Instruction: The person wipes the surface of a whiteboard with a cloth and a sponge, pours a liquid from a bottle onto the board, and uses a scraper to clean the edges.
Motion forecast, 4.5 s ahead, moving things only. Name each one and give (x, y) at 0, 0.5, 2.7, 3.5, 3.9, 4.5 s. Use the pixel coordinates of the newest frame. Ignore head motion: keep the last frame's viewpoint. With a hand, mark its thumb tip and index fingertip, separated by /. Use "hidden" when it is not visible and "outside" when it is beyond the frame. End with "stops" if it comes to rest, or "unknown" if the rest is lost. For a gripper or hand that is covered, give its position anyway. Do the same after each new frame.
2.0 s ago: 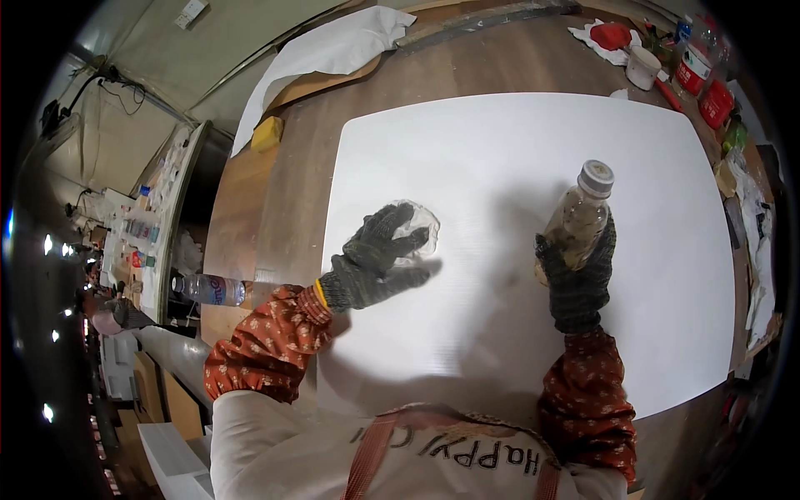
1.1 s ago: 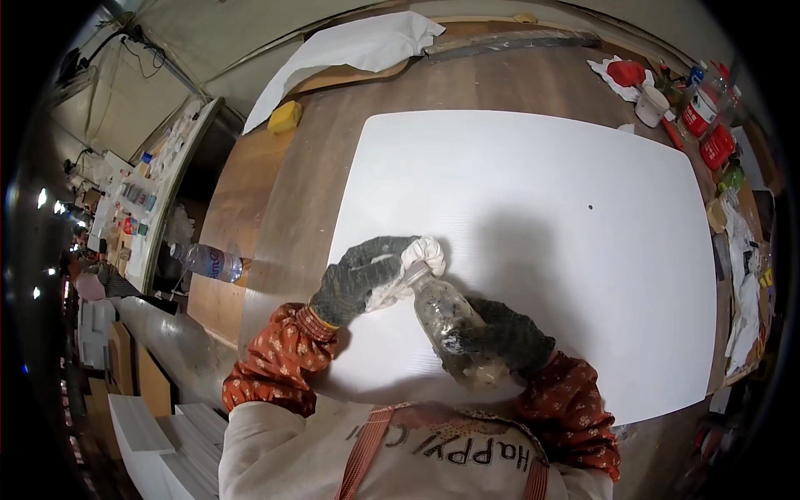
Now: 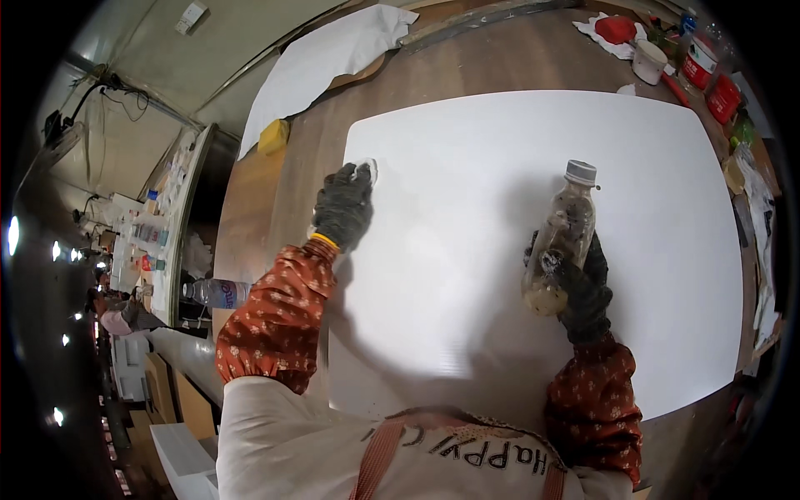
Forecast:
small crumpled white cloth: (366, 172) (371, 130) (735, 282) (649, 264) (721, 353) (748, 373)
small clear plastic bottle with white cap: (561, 237) (551, 238) (755, 349) (717, 450) (727, 428) (733, 390)
left hand: (369, 193)/(376, 170) (387, 140)/(387, 124) (720, 265)/(736, 261) (690, 280)/(704, 262) (714, 356)/(726, 341) (745, 387)/(752, 359)
right hand: (554, 256)/(560, 222) (532, 262)/(553, 219) (742, 359)/(760, 346) (705, 450)/(726, 444) (713, 440)/(736, 417) (724, 410)/(739, 371)

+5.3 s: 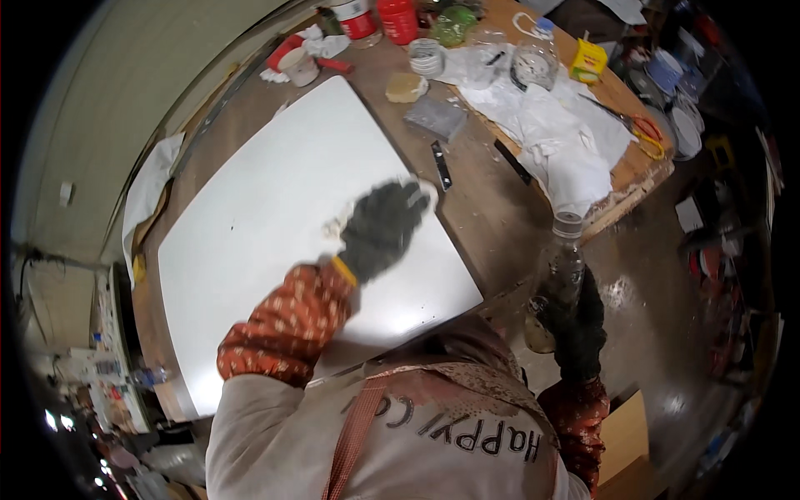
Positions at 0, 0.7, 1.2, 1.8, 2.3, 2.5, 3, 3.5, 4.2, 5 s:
small crumpled white cloth: (422, 195) (300, 218) (347, 213) (333, 228) (349, 248) (387, 250) (426, 217) (411, 195) (383, 217) (344, 282)
small clear plastic bottle with white cap: (558, 278) (555, 281) (492, 242) (465, 226) (459, 222) (469, 218) (526, 228) (557, 245) (564, 246) (477, 258)
left hand: (401, 216)/(416, 196) (372, 187)/(378, 164) (337, 226)/(336, 207) (334, 241)/(324, 217) (350, 263)/(336, 236) (388, 265)/(381, 244) (421, 228)/(426, 219) (391, 186)/(396, 180) (407, 237)/(410, 233) (345, 298)/(336, 283)
right hand: (529, 297)/(556, 253) (534, 310)/(565, 259) (489, 274)/(497, 216) (479, 241)/(468, 201) (474, 239)/(460, 199) (471, 252)/(467, 197) (517, 260)/(530, 205) (543, 279)/(565, 222) (547, 285)/(567, 224) (497, 281)/(478, 231)

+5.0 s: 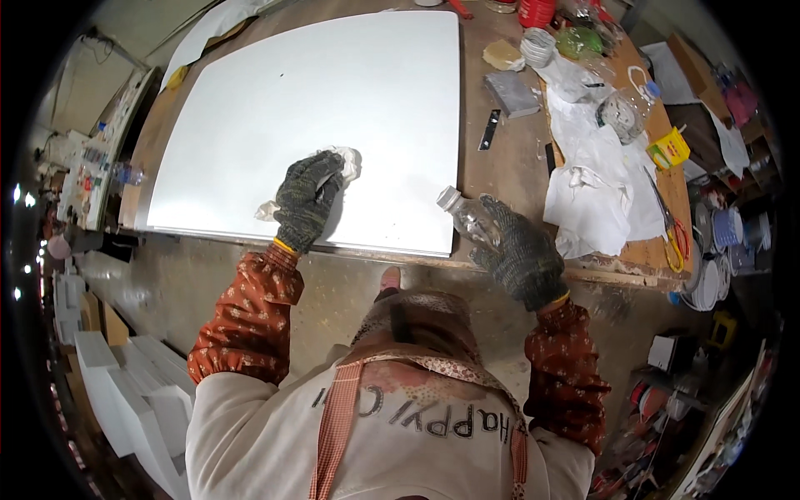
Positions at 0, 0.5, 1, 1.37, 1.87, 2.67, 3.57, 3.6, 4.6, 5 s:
small crumpled white cloth: (346, 165) (358, 163) (385, 144) (402, 150) (463, 183) (465, 233) (453, 253) (448, 250) (222, 209) (394, 165)
small clear plastic bottle with white cap: (472, 220) (475, 213) (541, 211) (538, 218) (547, 234) (536, 234) (509, 284) (507, 285) (549, 242) (543, 197)
left hand: (337, 179)/(339, 162) (350, 176)/(347, 154) (407, 162)/(409, 170) (437, 188)/(438, 186) (442, 188)/(445, 180) (440, 260)/(447, 239) (431, 271)/(438, 249) (429, 269)/(433, 245) (233, 207)/(233, 196) (381, 174)/(387, 165)
right hand: (476, 252)/(489, 198) (482, 245)/(485, 190) (517, 238)/(551, 197) (509, 245)/(551, 204) (520, 260)/(561, 221) (508, 262)/(548, 217) (492, 307)/(520, 252) (493, 309)/(518, 253) (532, 271)/(560, 223) (515, 227)/(559, 175)

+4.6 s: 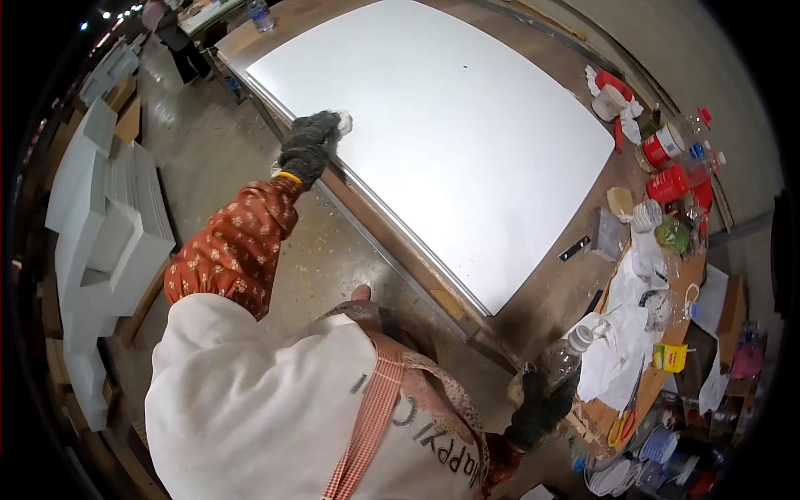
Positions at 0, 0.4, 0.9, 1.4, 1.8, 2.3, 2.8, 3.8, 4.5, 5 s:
small crumpled white cloth: (340, 125) (498, 220) (467, 157) (515, 249) (487, 180) (468, 122) (523, 168) (545, 103) (539, 104) (520, 107)
small clear plastic bottle with white cap: (555, 361) (577, 329) (577, 364) (554, 319) (485, 223) (526, 230) (534, 269) (552, 311) (549, 309) (559, 324)
left hand: (352, 133)/(357, 124) (485, 218)/(493, 215) (523, 198)/(529, 185) (494, 228)/(520, 230) (471, 174)/(494, 171) (500, 167)/(510, 167) (500, 156)/(519, 168) (530, 105)/(542, 107) (519, 103)/(542, 107) (542, 151)/(561, 154)
right hand: (530, 372)/(571, 354) (544, 334)/(596, 324) (548, 369)/(593, 365) (525, 333)/(575, 311) (470, 247)/(516, 214) (491, 223)/(546, 236) (503, 260)/(560, 279) (526, 293)/(571, 319) (523, 293)/(569, 317) (535, 304)/(577, 334)

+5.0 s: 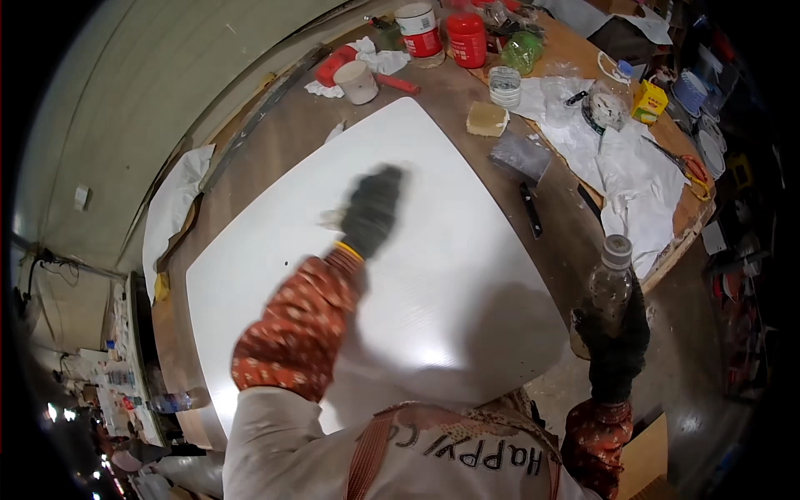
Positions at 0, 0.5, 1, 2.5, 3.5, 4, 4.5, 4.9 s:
small crumpled white cloth: (338, 217) (498, 225) (455, 248) (284, 252) (255, 384) (253, 422) (288, 443) (311, 439)
small clear plastic bottle with white cap: (605, 292) (607, 294) (552, 297) (579, 266) (595, 274) (533, 232) (434, 328) (354, 419)
left hand: (395, 207)/(403, 183) (481, 245)/(499, 227) (452, 276)/(462, 250) (319, 210)/(318, 192) (265, 328)/(251, 315) (274, 422)/(251, 412) (301, 442)/(279, 435) (318, 456)/(303, 428)
right hand: (577, 315)/(621, 269) (586, 318)/(624, 276) (541, 331)/(574, 269) (567, 296)/(594, 251) (582, 286)/(609, 242) (540, 239)/(531, 209) (436, 354)/(424, 300) (380, 430)/(331, 403)

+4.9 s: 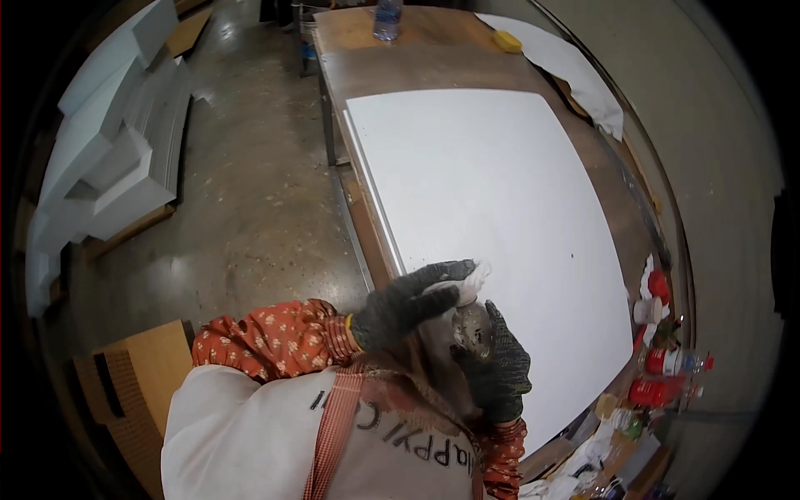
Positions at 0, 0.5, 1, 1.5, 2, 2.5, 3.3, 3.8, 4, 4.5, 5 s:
small crumpled white cloth: (465, 285) (418, 248) (348, 129) (380, 139) (435, 117) (462, 132) (555, 247) (448, 141) (394, 114) (365, 97) (480, 257)
small clear plastic bottle with white cap: (470, 325) (535, 311) (513, 207) (483, 148) (457, 120) (560, 183) (628, 433) (647, 383) (642, 378) (652, 387) (652, 387)
left hand: (451, 294)/(468, 270) (461, 288)/(474, 273) (390, 156)/(410, 142) (372, 149)/(387, 138) (430, 100)/(448, 111) (444, 138)/(469, 132) (566, 294)/(586, 288) (439, 153)/(445, 135) (393, 129)/(392, 110) (363, 104)/(360, 91) (506, 296)/(530, 280)
right hand: (455, 348)/(491, 307) (513, 325)/(556, 304) (492, 257)/(540, 248) (461, 216)/(510, 205) (426, 171)/(465, 147) (500, 210)/(545, 220) (589, 425)/(603, 435) (637, 373)/(647, 385) (631, 373)/(639, 385) (580, 455)/(587, 454) (599, 442)/(611, 463)

